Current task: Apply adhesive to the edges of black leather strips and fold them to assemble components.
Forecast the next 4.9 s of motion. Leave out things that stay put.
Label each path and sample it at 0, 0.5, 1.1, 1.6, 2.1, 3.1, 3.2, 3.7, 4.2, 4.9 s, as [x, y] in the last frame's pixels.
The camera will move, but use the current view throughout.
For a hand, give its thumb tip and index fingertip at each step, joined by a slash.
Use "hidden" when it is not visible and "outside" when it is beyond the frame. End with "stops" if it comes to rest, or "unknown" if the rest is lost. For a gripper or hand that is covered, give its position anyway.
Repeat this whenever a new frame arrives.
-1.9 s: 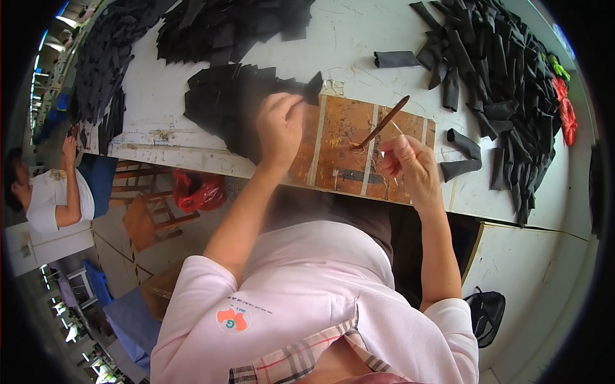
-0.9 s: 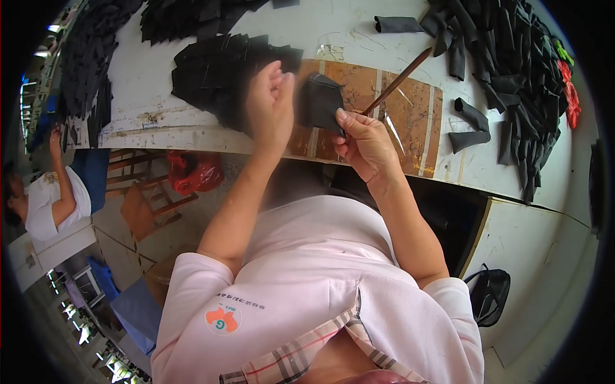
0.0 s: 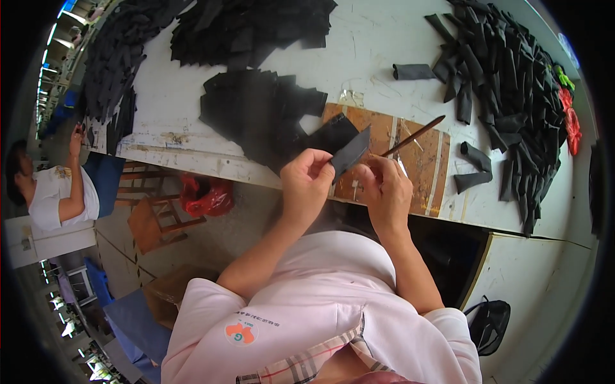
black leather sleeve piece: [350, 154] [347, 163] [363, 176] [391, 169] [419, 118] [406, 123] [402, 116] [424, 133] [413, 121] [398, 121]
left hand: [333, 166]/[333, 163] [344, 160]/[339, 146] [351, 168]/[352, 155] [380, 177]/[385, 164] [403, 102]/[422, 88] [386, 112]/[398, 101] [380, 104]/[404, 94] [412, 126]/[416, 108] [409, 111]/[416, 106] [391, 117]/[402, 109]
right hand: [351, 173]/[362, 167] [359, 167]/[359, 160] [375, 163]/[371, 173] [401, 169]/[400, 175] [445, 102]/[433, 127] [420, 107]/[410, 129] [419, 97]/[409, 121] [442, 130]/[434, 131] [403, 143]/[419, 143] [400, 141]/[408, 141]

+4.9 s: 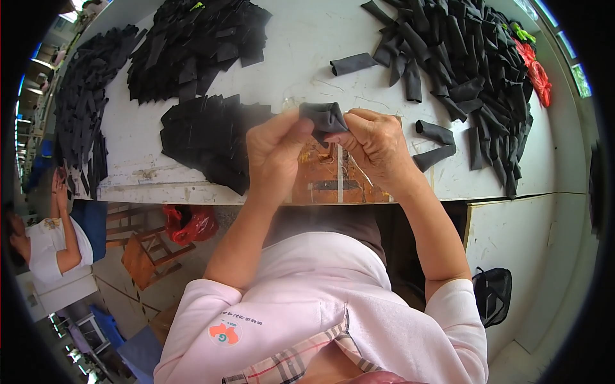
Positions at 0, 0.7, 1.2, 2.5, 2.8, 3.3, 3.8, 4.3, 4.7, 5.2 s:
black leather sleeve piece: [324, 120] [324, 123] [345, 125] [320, 115] [406, 44] hidden hidden hidden hidden hidden
black leather sleeve piece: hidden hidden hidden hidden hidden [303, 163] [328, 168] [328, 167] [297, 159] [303, 162]
left hand: [310, 118]/[323, 108] [315, 127]/[313, 122] [355, 137]/[358, 128] [294, 84]/[298, 86] [288, 121]/[273, 112] [292, 155]/[301, 155] [299, 167]/[306, 168] [308, 170]/[309, 172] [301, 166]/[300, 161] [290, 164]/[290, 153]
right hand: [333, 138]/[341, 136] [327, 149]/[342, 147] [335, 152]/[335, 143] [327, 140]/[344, 142] [391, 65]/[372, 95] [316, 178]/[331, 152] [326, 172]/[339, 175] [317, 199]/[332, 173] [322, 176]/[324, 166] [314, 162]/[318, 175]

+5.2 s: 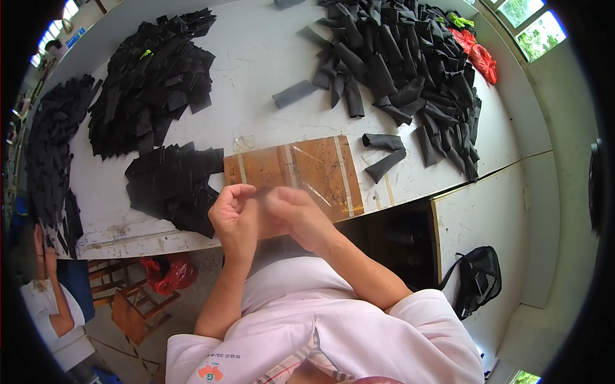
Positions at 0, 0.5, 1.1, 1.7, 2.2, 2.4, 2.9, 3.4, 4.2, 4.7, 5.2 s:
black leather sleeve piece: [261, 197] [283, 200] [280, 158] [283, 159] [284, 160] [294, 140] [280, 154] [279, 152] hidden hidden hidden
black leather sleeve piece: hidden hidden hidden hidden hidden hidden hidden hidden [236, 160] [232, 169] [278, 224]
left hand: [250, 201]/[247, 191] [264, 198]/[266, 184] [258, 164]/[273, 136] [272, 157]/[262, 135] [264, 168]/[263, 153] [304, 157]/[303, 145] [260, 147]/[274, 134] [257, 161]/[262, 151] [245, 181]/[246, 174] [256, 189]/[248, 185] [260, 222]/[261, 222]
right hand: [270, 196]/[276, 207] [289, 193]/[296, 198] [290, 145]/[290, 166] [288, 150]/[289, 168] [285, 177]/[303, 174] [289, 170]/[297, 169] [285, 173]/[293, 173] [285, 176]/[295, 179] [290, 195]/[294, 210] [294, 215]/[303, 224] [268, 227]/[263, 206]

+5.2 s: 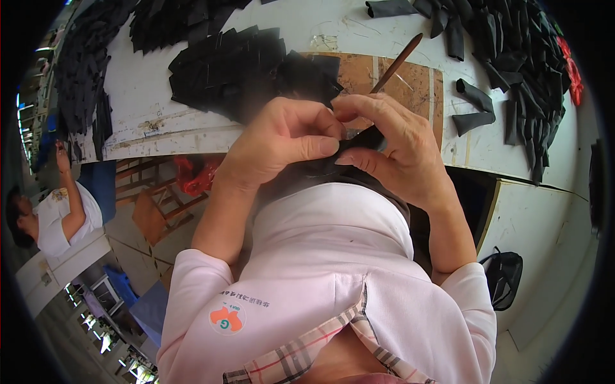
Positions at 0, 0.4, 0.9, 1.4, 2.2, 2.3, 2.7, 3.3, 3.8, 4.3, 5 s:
black leather sleeve piece: [357, 144] [357, 159] [362, 122] [353, 109] [357, 147] [337, 205] [371, 68] [392, 74] [382, 71] [373, 60] [405, 73]
left hand: [334, 136]/[334, 136] [324, 108]/[340, 120] [341, 123]/[341, 117] [339, 112]/[334, 99] [342, 152]/[357, 112] [284, 229]/[380, 172] [335, 26]/[398, 16] [380, 68]/[382, 51] [368, 72]/[364, 53] [358, 68]/[363, 59] [410, 55]/[416, 51]
right hand: [342, 145]/[346, 117] [369, 148]/[377, 146] [348, 143]/[373, 107] [365, 112]/[370, 104] [377, 130]/[375, 143] [366, 148]/[365, 160] [425, 43]/[413, 68] [383, 56]/[376, 79] [387, 60]/[379, 80] [380, 87]/[394, 86] [377, 91]/[383, 97]

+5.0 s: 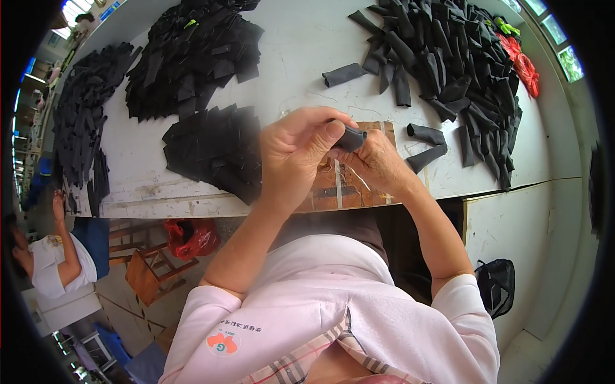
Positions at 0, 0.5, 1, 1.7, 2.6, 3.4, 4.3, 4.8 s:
black leather sleeve piece: [348, 138] [327, 133] hidden hidden hidden hidden hidden hidden
black leather sleeve piece: hidden hidden hidden [315, 175] [316, 174] [315, 158] [332, 171] [339, 160]
left hand: [342, 128]/[349, 122] [304, 114]/[316, 112] [274, 143]/[262, 123] [315, 205]/[310, 198] [302, 186]/[302, 183] [313, 180]/[310, 168] [328, 173]/[328, 161] [326, 130]/[351, 111]
right hand: [331, 155]/[338, 159] [322, 157]/[336, 163] [376, 125]/[360, 144] [304, 179]/[306, 176] [324, 177]/[343, 160] [324, 179]/[329, 188] [333, 161]/[341, 163] [358, 100]/[349, 126]

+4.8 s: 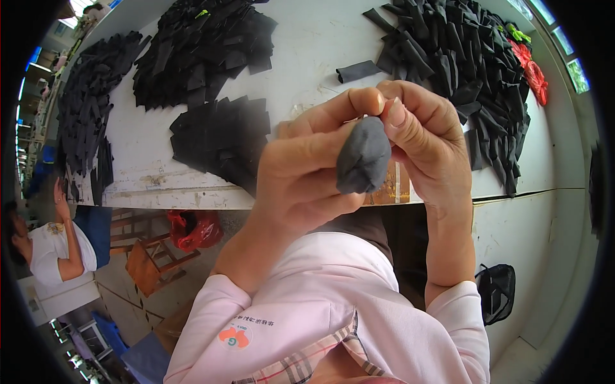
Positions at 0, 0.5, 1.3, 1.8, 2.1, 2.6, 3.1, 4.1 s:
black leather sleeve piece: [363, 156] [327, 109] [348, 132] [373, 138] [365, 130] [362, 139] [362, 139] [343, 125]
left hand: [353, 124]/[378, 106] [308, 106]/[316, 107] [335, 137]/[334, 129] [384, 142]/[378, 136] [370, 137]/[377, 113] [362, 143]/[361, 127] [365, 140]/[365, 129] [318, 106]/[319, 107]
right hand: [384, 96]/[371, 122] [344, 99]/[345, 125] [347, 150]/[357, 144] [356, 147]/[357, 147] [353, 147]/[355, 147] [345, 154]/[345, 151] [341, 159]/[345, 156] [346, 151]/[365, 155]

